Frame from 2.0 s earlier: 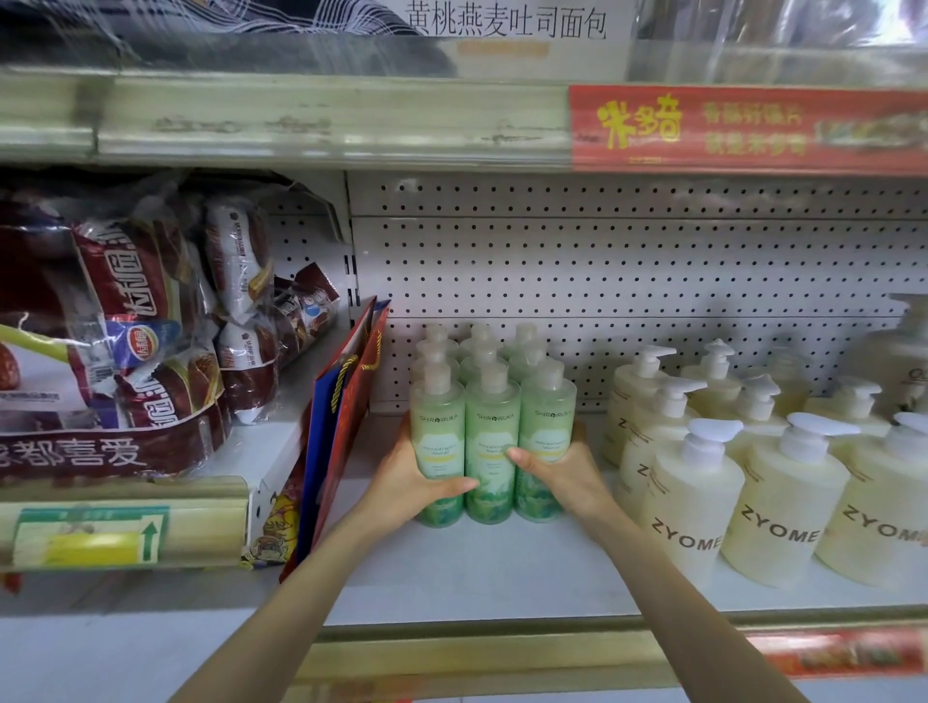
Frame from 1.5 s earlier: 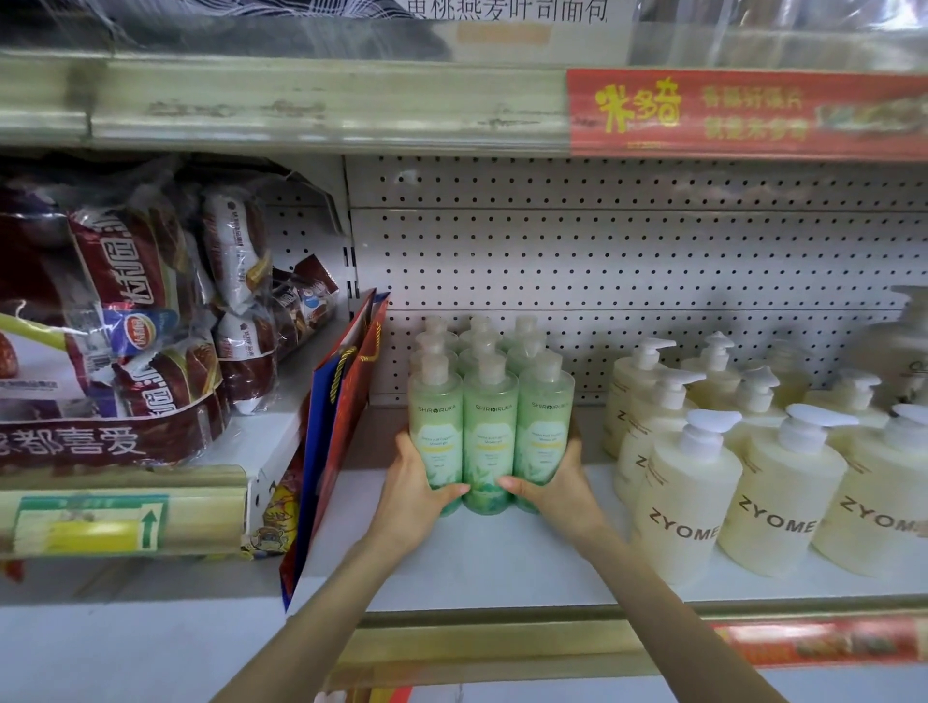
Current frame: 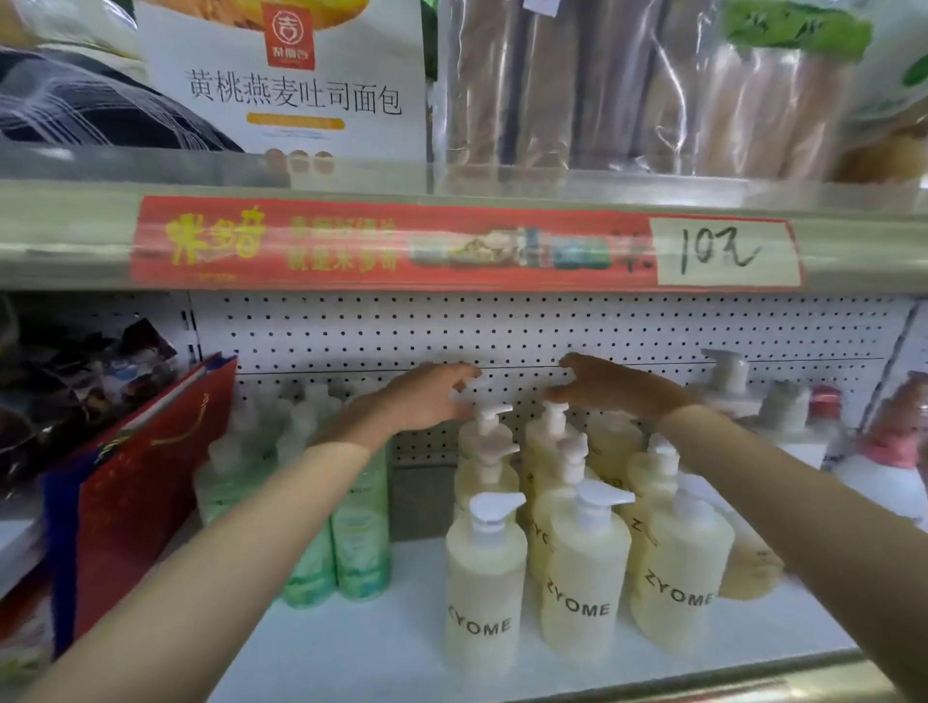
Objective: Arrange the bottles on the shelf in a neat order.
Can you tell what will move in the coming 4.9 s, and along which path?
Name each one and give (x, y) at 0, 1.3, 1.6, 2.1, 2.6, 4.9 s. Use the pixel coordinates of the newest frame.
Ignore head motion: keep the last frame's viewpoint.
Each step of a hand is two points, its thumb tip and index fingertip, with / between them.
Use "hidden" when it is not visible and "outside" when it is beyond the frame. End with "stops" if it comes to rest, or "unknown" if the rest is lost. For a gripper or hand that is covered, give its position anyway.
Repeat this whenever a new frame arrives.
cream ZYOME pump bottle: (486, 493) (486, 493) (486, 493) (486, 493) (486, 493) (483, 474)
cream ZYOME pump bottle: (484, 439) (462, 446) (462, 443) (466, 434) (466, 435) (474, 407)
cream ZYOME pump bottle: (548, 442) (504, 430) (505, 430) (527, 426) stops
cream ZYOME pump bottle: (613, 442) (613, 442) (613, 442) (611, 450) (595, 443) (562, 411)
left hand: (475, 413)/(479, 371) (466, 434)/(473, 393) (466, 433)/(474, 396) (465, 432)/(482, 384) (470, 436)/(482, 386) (500, 455)/(489, 451)
right hand: (546, 393)/(558, 366) (505, 439)/(496, 404) (505, 442)/(491, 388) (602, 453)/(605, 419) (591, 444)/(580, 411) (561, 473)/(555, 457)

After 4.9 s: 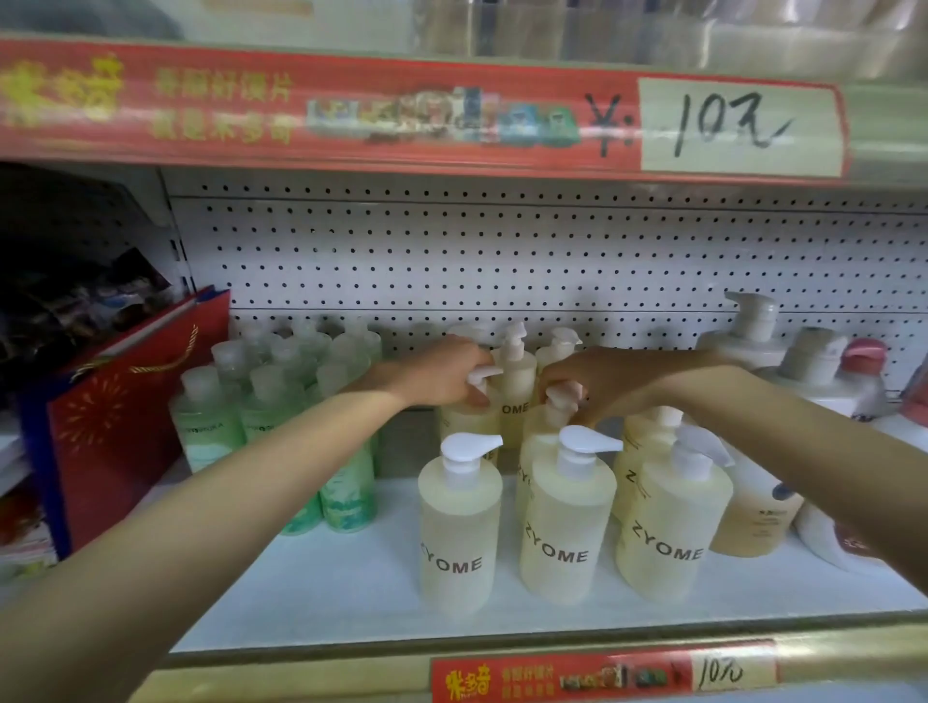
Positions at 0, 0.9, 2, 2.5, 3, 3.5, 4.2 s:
cream ZYOME pump bottle: (548, 432) (515, 425) stops
cream ZYOME pump bottle: (645, 461) (645, 461) (645, 461) (645, 452) (639, 440) (591, 412) (569, 409)
cream ZYOME pump bottle: (558, 355) (558, 355) (560, 397) (556, 369) stops
left hand: (488, 399)/(477, 394) (477, 375)/(480, 366) (469, 378)/(477, 363) (504, 408)/(534, 347) (530, 412)/(536, 352) (529, 410)/(524, 360) (527, 407)/(527, 351)
right hand: (553, 421)/(547, 404) (507, 396)/(515, 376) (538, 376)/(542, 347) (629, 438)/(635, 394) (628, 415)/(638, 385) (579, 400)/(585, 372) (556, 388)/(565, 359)

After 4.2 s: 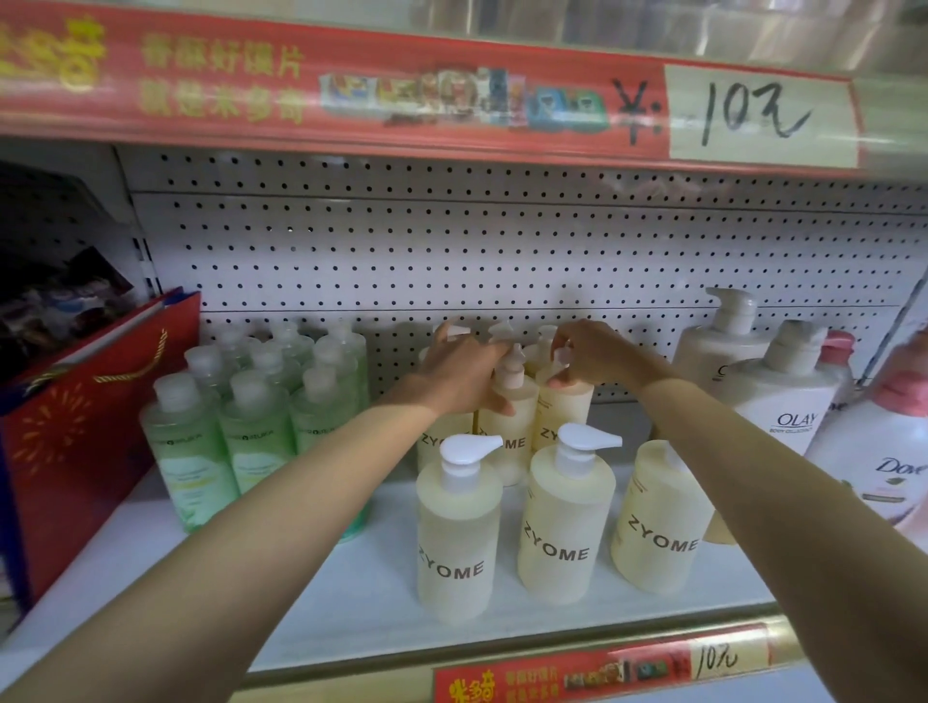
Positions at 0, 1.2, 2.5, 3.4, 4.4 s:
cream ZYOME pump bottle: (564, 519) (564, 519) (564, 519) (564, 519) (544, 509)
cream ZYOME pump bottle: (442, 432) (446, 415) (457, 403) stops
cream ZYOME pump bottle: (561, 406) (558, 406) (552, 406) (581, 417) (581, 417)
left hand: (520, 405)/(517, 349) (468, 411)/(457, 368) (463, 344)/(457, 332) (483, 335)/(476, 315) (478, 504)/(474, 398)
right hand: (547, 385)/(554, 357) (553, 416)/(581, 399) (505, 390)/(519, 335) (519, 353)/(525, 329) (557, 506)/(523, 429)

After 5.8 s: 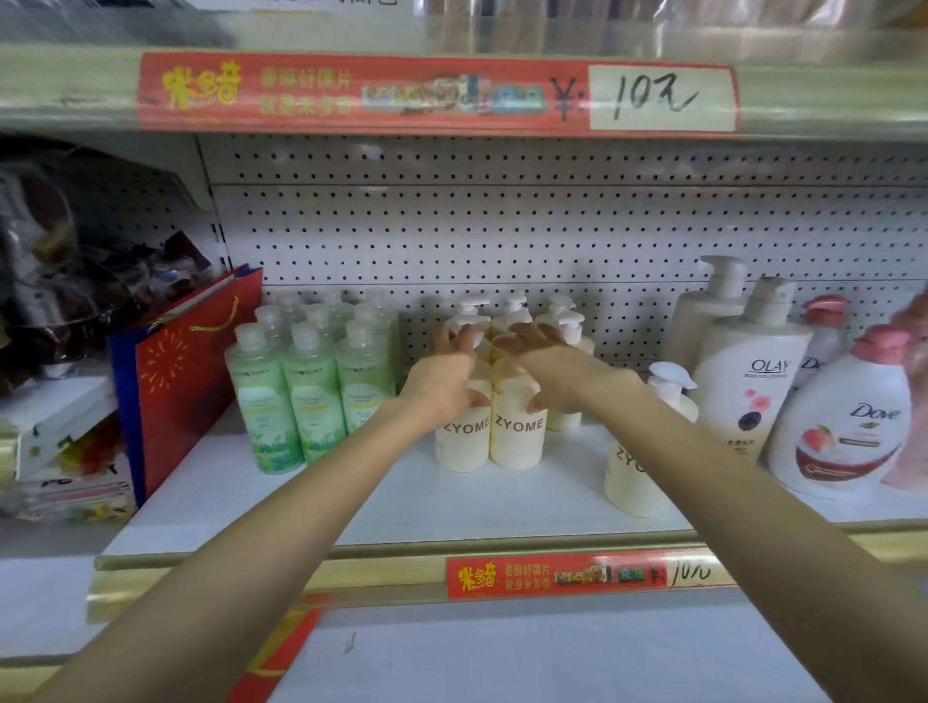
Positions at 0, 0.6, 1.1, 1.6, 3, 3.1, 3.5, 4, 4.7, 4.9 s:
cream ZYOME pump bottle: (463, 420) (465, 416) (463, 418) (465, 417) (463, 412) (463, 405) stops
cream ZYOME pump bottle: (642, 457) (648, 444) (586, 412) (574, 406) (577, 405) (575, 403) (573, 400) (577, 413) stops
left hand: (487, 397)/(479, 326) (487, 396)/(471, 329) (487, 397)/(473, 329) (490, 396)/(463, 321) (491, 443)/(449, 404) (492, 441)/(447, 396) (497, 441)/(464, 380) (409, 513)/(393, 444) (563, 492)/(529, 407) (685, 405)/(636, 326)
right hand: (528, 407)/(490, 350) (636, 477)/(659, 428) (569, 451)/(602, 403) (551, 439)/(589, 398) (520, 444)/(588, 391) (518, 434)/(589, 384) (542, 419)/(584, 374) (588, 503)/(611, 442) (802, 494)/(828, 424) (818, 431)/(845, 385)

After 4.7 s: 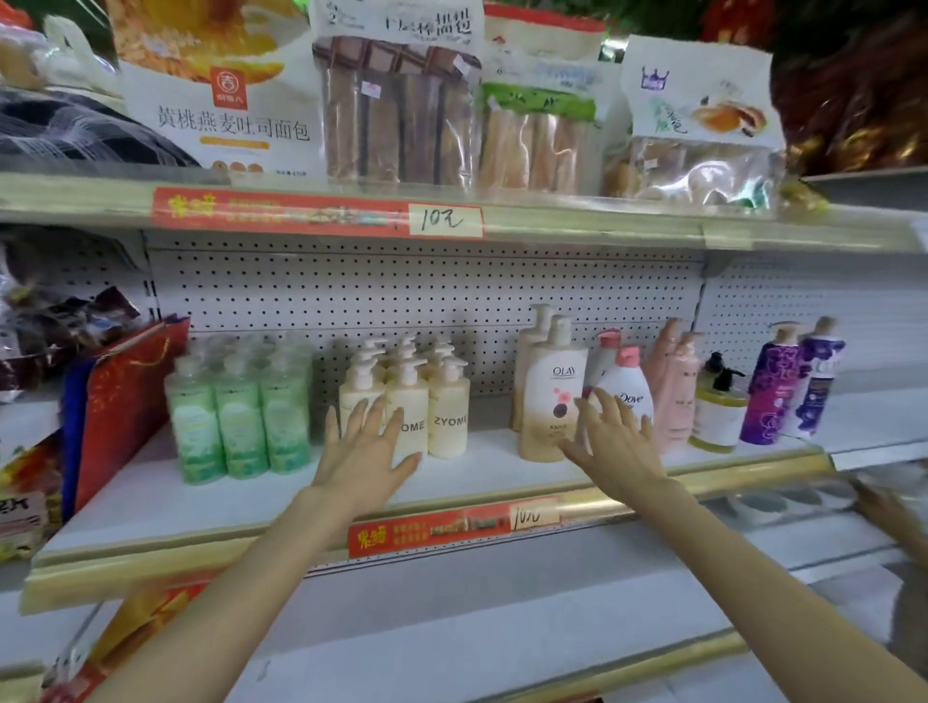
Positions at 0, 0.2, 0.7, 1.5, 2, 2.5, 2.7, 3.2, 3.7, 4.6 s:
Olay bottle with pink flower: (552, 397) (552, 397) (553, 396) (518, 399) (504, 392) stops
left hand: (420, 445)/(401, 397) (492, 386)/(466, 343) (586, 330)/(567, 285) (535, 363)/(538, 338) (511, 356)/(520, 332) (510, 364)/(516, 295) (518, 372)/(487, 306) (523, 369)/(493, 333) stops
right hand: (559, 434)/(576, 395) (573, 400)/(593, 375) (551, 374)/(578, 331) (523, 413)/(553, 358) (537, 387)/(529, 371) (557, 302)/(558, 299) (548, 294)/(541, 309) (534, 300)/(530, 328) (510, 307)/(506, 327) (510, 300)/(498, 315)

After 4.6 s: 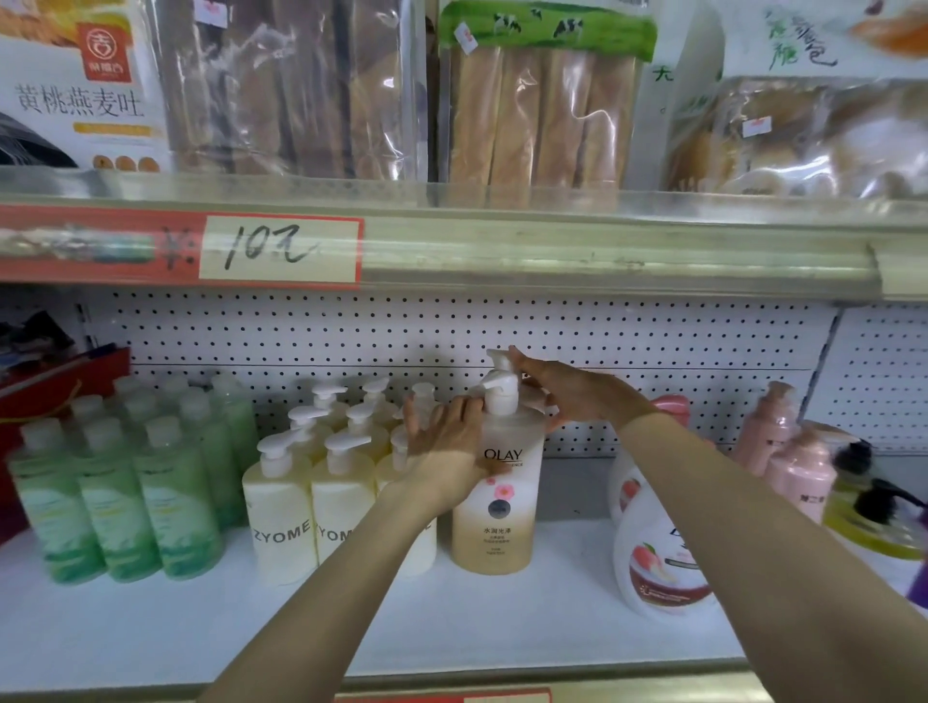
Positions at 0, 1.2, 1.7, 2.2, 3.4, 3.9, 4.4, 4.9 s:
Olay bottle with green leaf: (522, 428) (520, 409) stops
white Dove bottle with pink pump: (664, 551) (649, 529) (599, 510) (592, 501) stops
white Dove bottle with pink pump: (638, 475) (638, 475) (638, 475) (690, 479) (640, 468) (605, 442) (584, 438) (572, 437)
right hand: (507, 349)/(488, 369) (617, 556)/(684, 489) (568, 534)/(630, 471) (632, 451)/(643, 446) (613, 401)/(609, 404) (594, 393)/(578, 410) (581, 393)/(566, 413) (497, 337)/(497, 348)

